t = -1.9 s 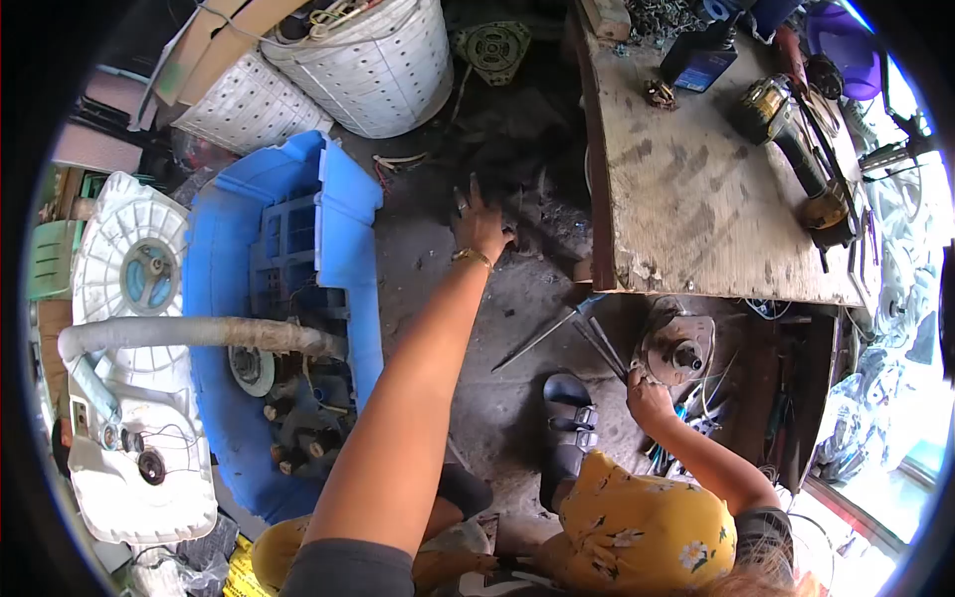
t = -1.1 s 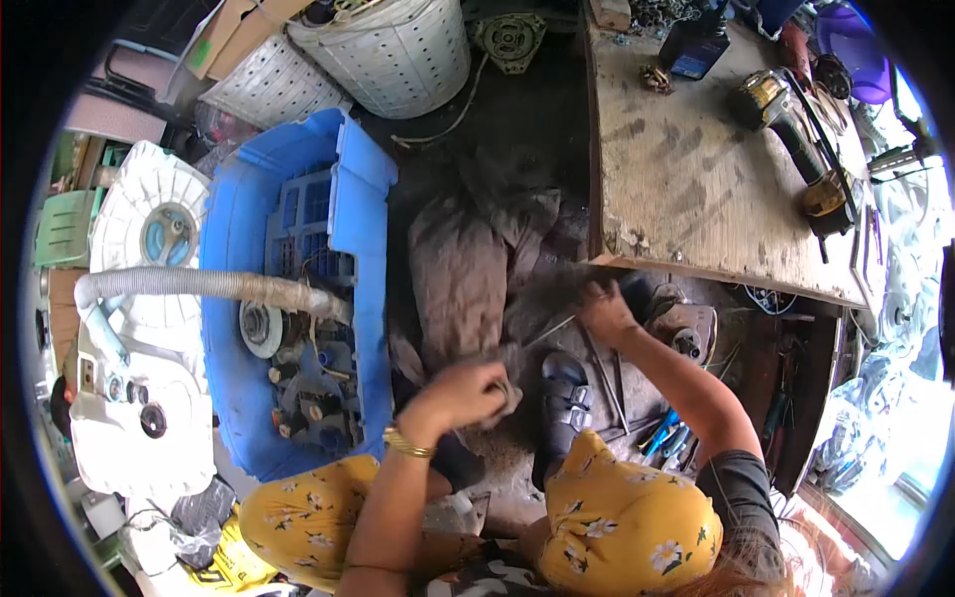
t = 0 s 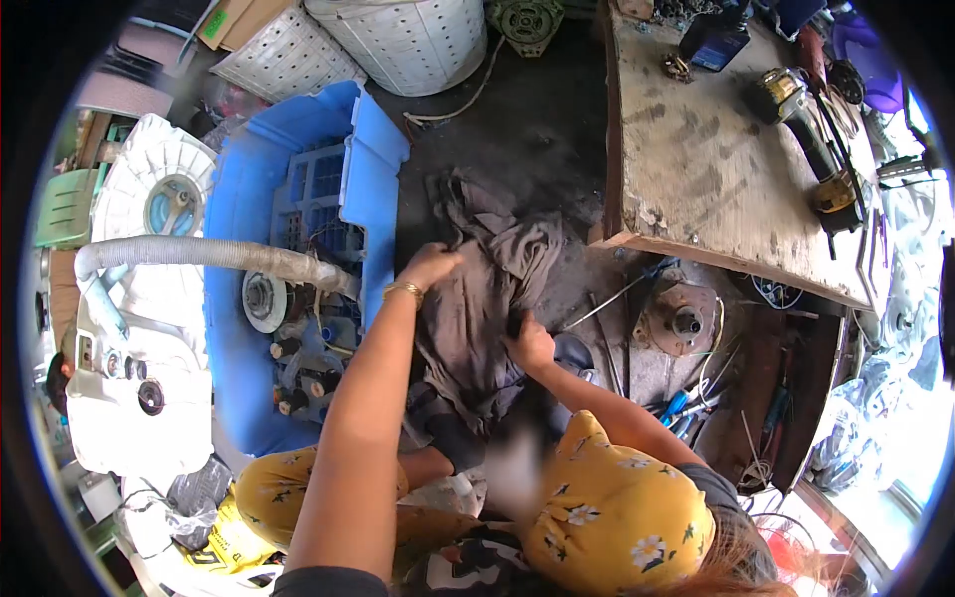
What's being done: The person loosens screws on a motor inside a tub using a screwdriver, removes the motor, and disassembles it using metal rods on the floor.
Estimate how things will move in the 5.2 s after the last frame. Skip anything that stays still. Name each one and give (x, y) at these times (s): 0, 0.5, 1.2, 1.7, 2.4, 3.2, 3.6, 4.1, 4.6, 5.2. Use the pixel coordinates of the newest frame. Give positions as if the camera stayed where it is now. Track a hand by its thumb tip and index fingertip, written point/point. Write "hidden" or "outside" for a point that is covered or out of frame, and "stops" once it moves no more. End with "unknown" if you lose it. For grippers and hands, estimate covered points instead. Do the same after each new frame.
dirty grey-brown cloth: (480, 296) (446, 198) (507, 283) (504, 288) (525, 265) stops
rusty motor with wires: (679, 318) (679, 318) (682, 318) (687, 327) (499, 309) (499, 322) (498, 314) (501, 315) (510, 317) (510, 317)
long blue-handled screwdriver: (621, 293) (621, 293) (621, 293) (621, 293) (621, 293) (691, 357) (759, 392) (594, 364) (571, 359) (571, 359)
left hand: (463, 254)/(445, 246) (360, 225)/(338, 204) (507, 366)/(511, 319) (492, 364)/(491, 327) (462, 277)/(467, 271) (472, 323)/(457, 308) (462, 320)/(463, 311) (456, 318)/(462, 309) (467, 316)/(459, 312) (493, 357)/(471, 337)
right hand: (502, 332)/(518, 323) (520, 281)/(537, 254) (675, 326)/(719, 310) (684, 330)/(717, 310) (496, 335)/(522, 300) (709, 376)/(708, 363) (783, 446)/(791, 403) (603, 392)/(610, 377) (618, 401)/(625, 394) (623, 394)/(628, 392)

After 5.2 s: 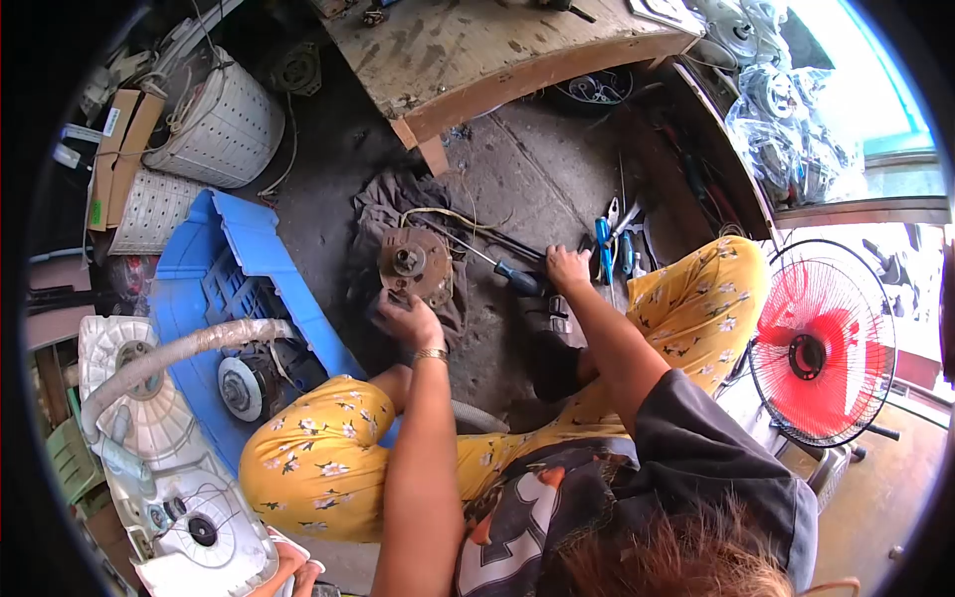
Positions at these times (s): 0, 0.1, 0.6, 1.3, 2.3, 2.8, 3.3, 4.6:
thin metal T-handle rod: (516, 243) (516, 242) (510, 239) (426, 306) (441, 287) (433, 290) (424, 295) (428, 298)
thick metal T-handle rod: (512, 251) (512, 251) (512, 251) (512, 251) (526, 249) (523, 245) (570, 176) (461, 280)
left hand: (410, 294)/(385, 291) (426, 299)/(398, 293) (491, 287)/(472, 267) (459, 315)/(468, 308) (469, 286)/(466, 293) (450, 288)/(450, 295) (445, 297)/(437, 298) (432, 294)/(427, 291)
right hand: (550, 258)/(555, 255) (548, 260)/(553, 255) (551, 267)/(550, 261) (468, 324)/(464, 310) (553, 255)/(555, 247) (553, 263)/(551, 251) (608, 182)/(604, 177) (473, 303)/(477, 296)

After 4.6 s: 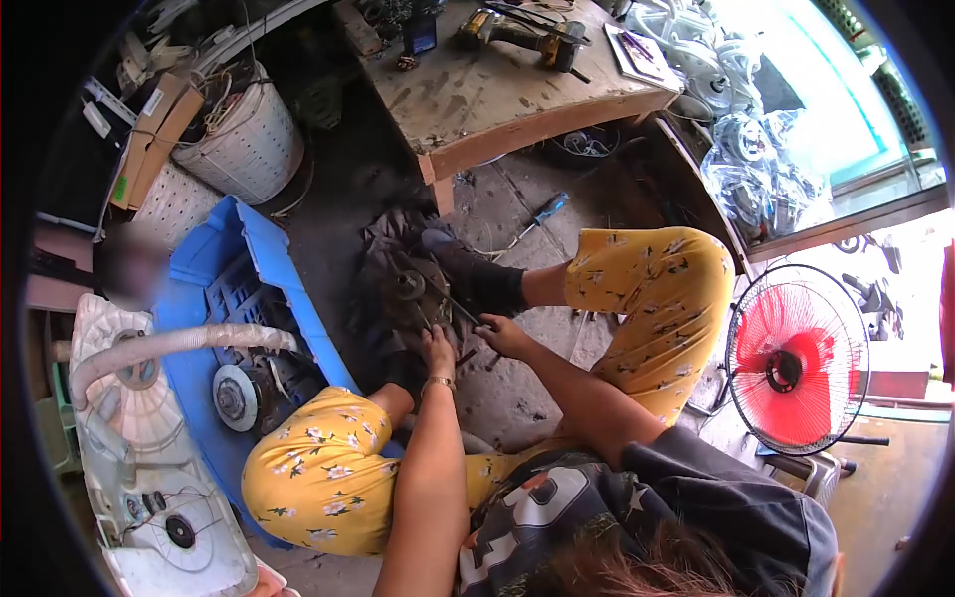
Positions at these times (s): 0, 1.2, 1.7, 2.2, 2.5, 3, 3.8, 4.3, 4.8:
rusty motor with wires: (415, 293) (415, 293) (415, 293) (415, 293) (415, 293) (415, 293) (414, 279) (409, 268) (396, 262)
thin metal T-handle rod: (430, 327) (412, 297) (415, 297) (416, 300) (423, 298) (422, 312) (429, 311) (420, 295) (412, 286)
thick metal T-handle rod: (463, 310) (430, 292) (444, 314) (443, 304) (446, 306) (445, 316) (455, 317) (445, 297) (434, 292)
left hand: (432, 325)/(427, 323) (426, 302)/(431, 313) (424, 309)/(442, 321) (427, 318)/(440, 328) (438, 315)/(450, 324) (445, 333)/(455, 344) (444, 324)/(458, 336) (429, 314)/(448, 325) (419, 300)/(434, 305)
right hand: (474, 330)/(477, 325) (446, 324)/(449, 326) (455, 324)/(454, 333) (460, 331)/(465, 336) (471, 343)/(475, 336) (475, 357)/(475, 337) (472, 349)/(476, 340) (456, 335)/(462, 335) (442, 314)/(444, 318)

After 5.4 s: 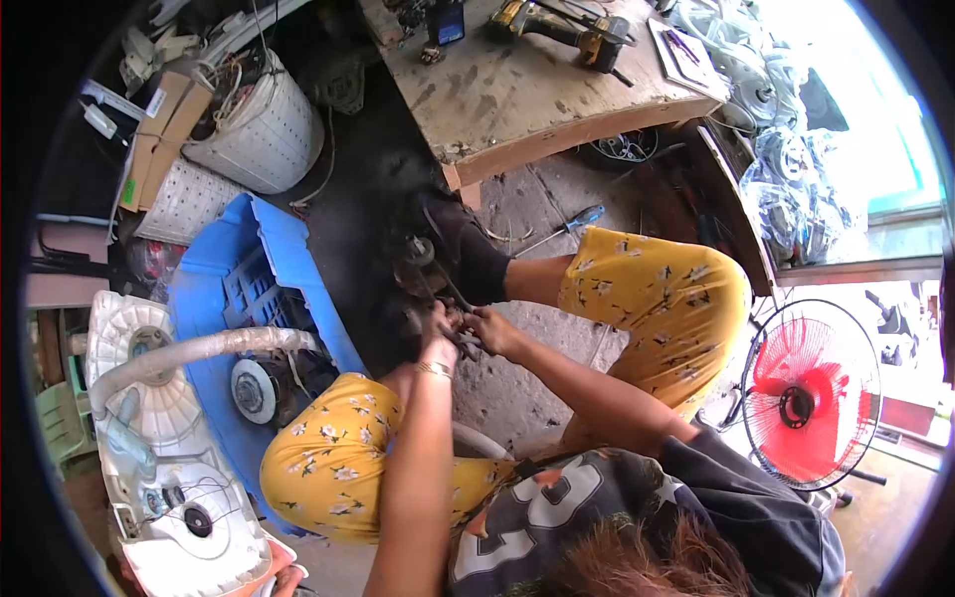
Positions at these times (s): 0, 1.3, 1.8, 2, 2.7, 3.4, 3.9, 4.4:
rusty motor with wires: (422, 264) (437, 268) (437, 268) (437, 268) (444, 264) (392, 255) (392, 256) (413, 255)
thin metal T-handle rod: (431, 296) (512, 394) (544, 317) (546, 311) stops
thick metal T-handle rod: (454, 291) (533, 330) stops
left hand: (438, 300)/(453, 305) (503, 371)/(498, 373) (497, 343)/(478, 348) (411, 243)/(417, 221) (444, 278)/(432, 239) (412, 263)/(386, 229) (411, 262)/(384, 234) (425, 266)/(404, 236)
right hand: (464, 318)/(464, 328) (557, 386)/(558, 385) (535, 297)/(539, 289) (534, 320)/(538, 312) (477, 276)/(479, 268) (432, 267)/(435, 236) (432, 266)/(436, 230) (452, 281)/(452, 241)

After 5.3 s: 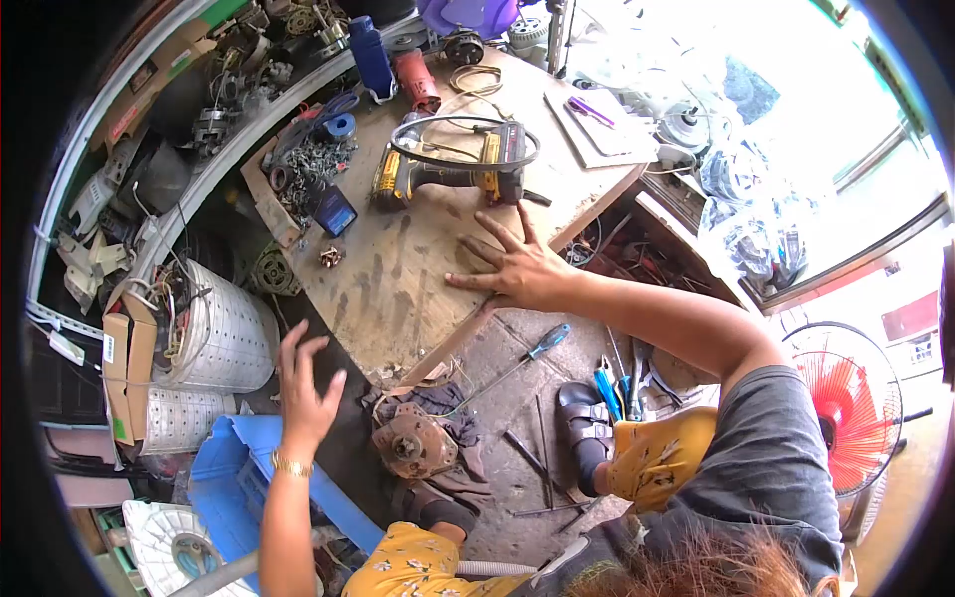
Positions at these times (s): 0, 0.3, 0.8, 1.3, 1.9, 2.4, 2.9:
phone in patterned case: (600, 127) (600, 127) (600, 127) (600, 127) (600, 127) (596, 123) (608, 102)
purple pen: (591, 112) (591, 112) (591, 112) (591, 112) (595, 114) (559, 126) (559, 126)
left hand: (343, 374)/(325, 343) (409, 282)/(397, 251) (404, 269)/(396, 247) stops
right hand: (493, 315)/(454, 283) (623, 337)/(633, 333) (479, 458)/(465, 449) (480, 435)/(478, 432) (623, 125)/(620, 107) (588, 126)/(603, 96) (625, 94)/(614, 96)

